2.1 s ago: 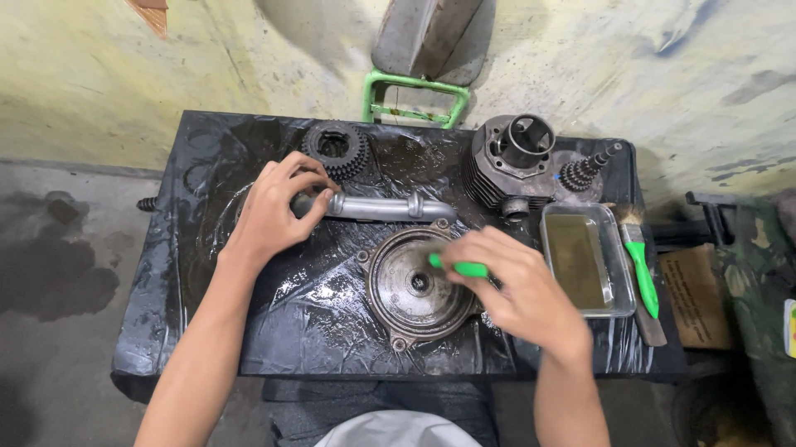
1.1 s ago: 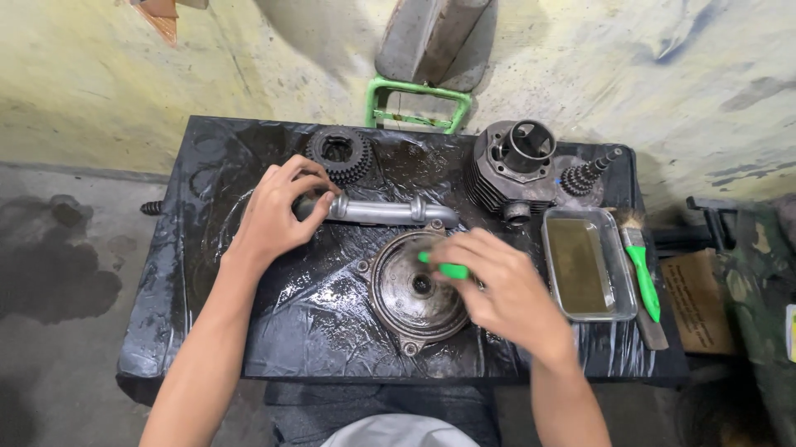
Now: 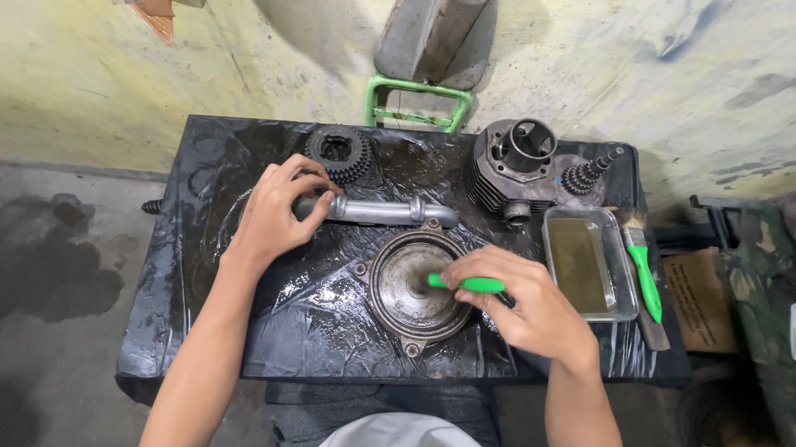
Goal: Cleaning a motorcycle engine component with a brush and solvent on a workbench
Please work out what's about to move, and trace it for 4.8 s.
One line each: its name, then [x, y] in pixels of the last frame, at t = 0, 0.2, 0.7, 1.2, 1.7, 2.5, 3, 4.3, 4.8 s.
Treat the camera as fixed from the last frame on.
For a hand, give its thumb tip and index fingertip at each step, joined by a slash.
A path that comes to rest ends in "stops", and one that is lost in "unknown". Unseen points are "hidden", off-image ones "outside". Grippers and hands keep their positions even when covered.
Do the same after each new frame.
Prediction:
green-handled paintbrush: [453, 282] [459, 283] [421, 282] [408, 297] [430, 253] [483, 253] [483, 256] [451, 266] [462, 260]
right hand: [453, 292]/[447, 293] [462, 292]/[455, 293] [421, 289]/[411, 291] [404, 308]/[398, 306] [426, 248]/[429, 243] [477, 243]/[484, 247] [480, 244]/[486, 255] [451, 257]/[457, 258] [463, 254]/[471, 251]

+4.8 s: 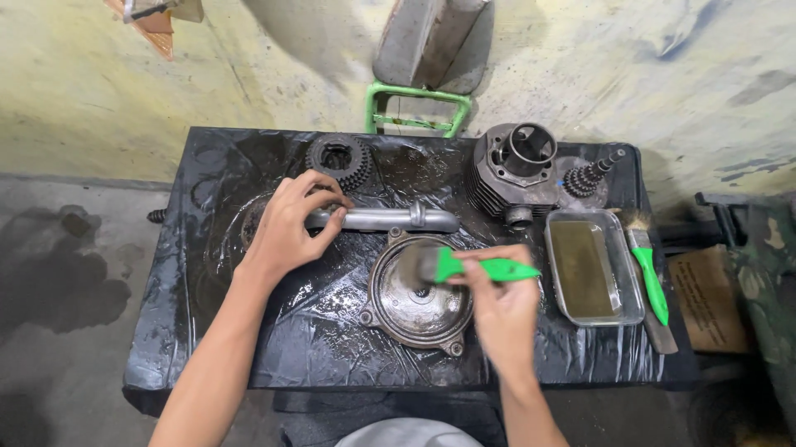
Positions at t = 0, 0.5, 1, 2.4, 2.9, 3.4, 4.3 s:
green-handled paintbrush: [465, 266] [475, 260] [482, 258] [491, 275] [494, 272] [485, 286] [424, 303]
right hand: [466, 260]/[474, 256] [477, 249]/[487, 249] [485, 246]/[494, 245] [490, 259]/[496, 257] [492, 263]/[511, 247] [486, 282]/[498, 276] [423, 329]/[421, 331]

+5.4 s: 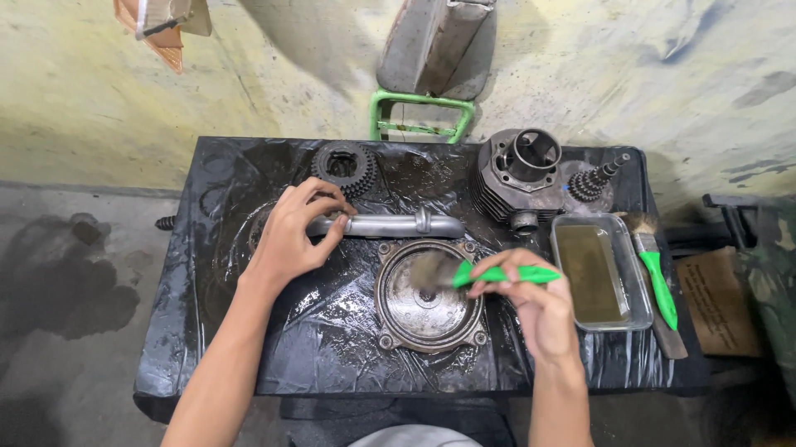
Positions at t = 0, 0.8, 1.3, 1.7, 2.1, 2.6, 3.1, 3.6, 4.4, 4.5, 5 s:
green-handled paintbrush: [483, 274] [475, 297] [491, 282] [495, 299] [478, 316] [486, 318] [497, 307] [492, 308] [451, 288] [447, 320] [452, 332]
left hand: [350, 215]/[348, 216] [347, 218]/[353, 217] [347, 219]/[353, 216] [346, 219]/[351, 218] [346, 218]/[352, 215] [351, 219]/[355, 215] [350, 215]/[356, 204] [349, 215]/[357, 195] stops
right hand: [504, 286]/[511, 287] [500, 312]/[503, 305] [506, 301]/[513, 299] [512, 315]/[521, 312] [499, 338]/[504, 335] [509, 340]/[508, 339] [523, 330]/[527, 326] [509, 304]/[511, 303] [465, 301]/[448, 296] [453, 335]/[442, 330] [464, 339]/[447, 345]

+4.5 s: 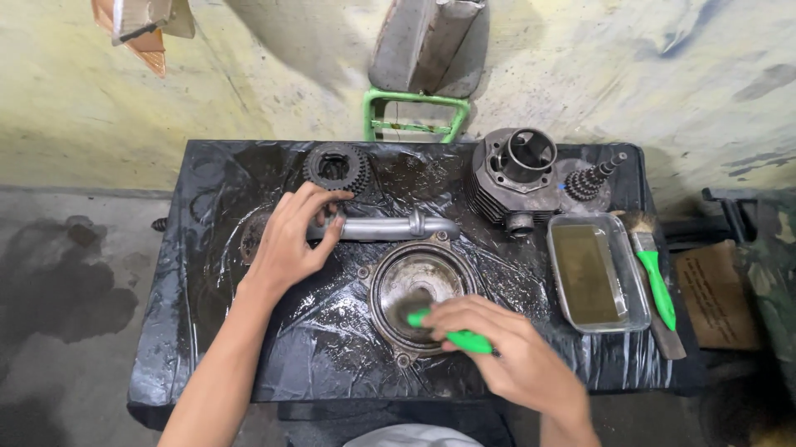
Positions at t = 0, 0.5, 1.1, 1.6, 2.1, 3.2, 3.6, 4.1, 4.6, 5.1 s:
green-handled paintbrush: [439, 328] [444, 340] [437, 324] [452, 302] [444, 299] [431, 273] [443, 266] [467, 248] [468, 253] [451, 275]
right hand: [445, 343]/[434, 338] [456, 348]/[439, 353] [442, 338]/[432, 340] [461, 311]/[445, 310] [445, 308]/[434, 312] [433, 282]/[426, 284] [443, 277]/[438, 277] [463, 242]/[457, 245] [460, 230]/[459, 231] [441, 250]/[436, 247]

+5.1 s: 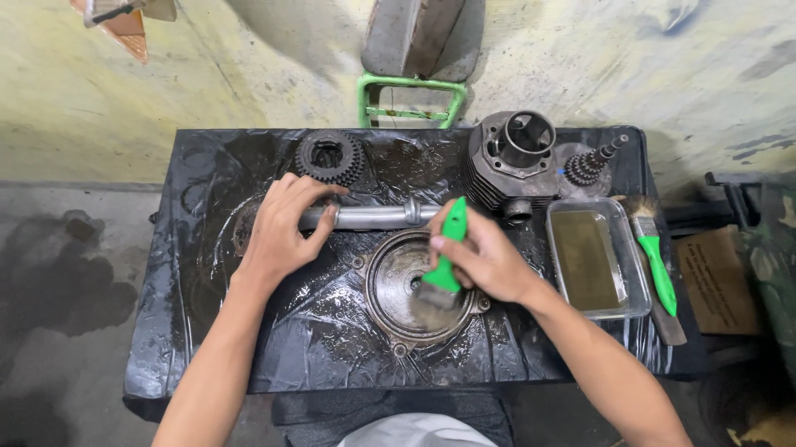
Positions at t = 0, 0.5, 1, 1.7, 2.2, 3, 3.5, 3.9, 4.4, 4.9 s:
green-handled paintbrush: [445, 263] [446, 251] [460, 251] [448, 227] [438, 237] [463, 245] [451, 259] [433, 243] [452, 266] [438, 245]
right hand: [435, 238]/[430, 236] [445, 231]/[438, 225] [452, 222]/[447, 211] [454, 209]/[457, 192] [440, 221]/[444, 202] [456, 216]/[457, 201] [437, 234]/[440, 226] [426, 249]/[440, 235] [442, 266]/[438, 257] [437, 233]/[443, 215]

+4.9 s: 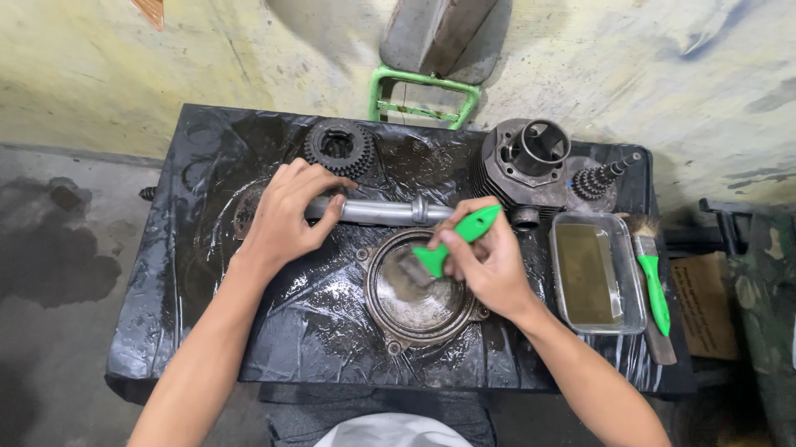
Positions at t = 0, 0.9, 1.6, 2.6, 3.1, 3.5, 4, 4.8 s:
green-handled paintbrush: [445, 247] [477, 230] [472, 227] [460, 245] [446, 242] [469, 231] [475, 236] [440, 261]
right hand: [445, 234]/[453, 218] [475, 207]/[482, 198] [477, 204]/[487, 196] [455, 247]/[465, 245] [441, 235]/[449, 221] [462, 213]/[474, 208] [476, 206]/[484, 200] [432, 237]/[440, 228]

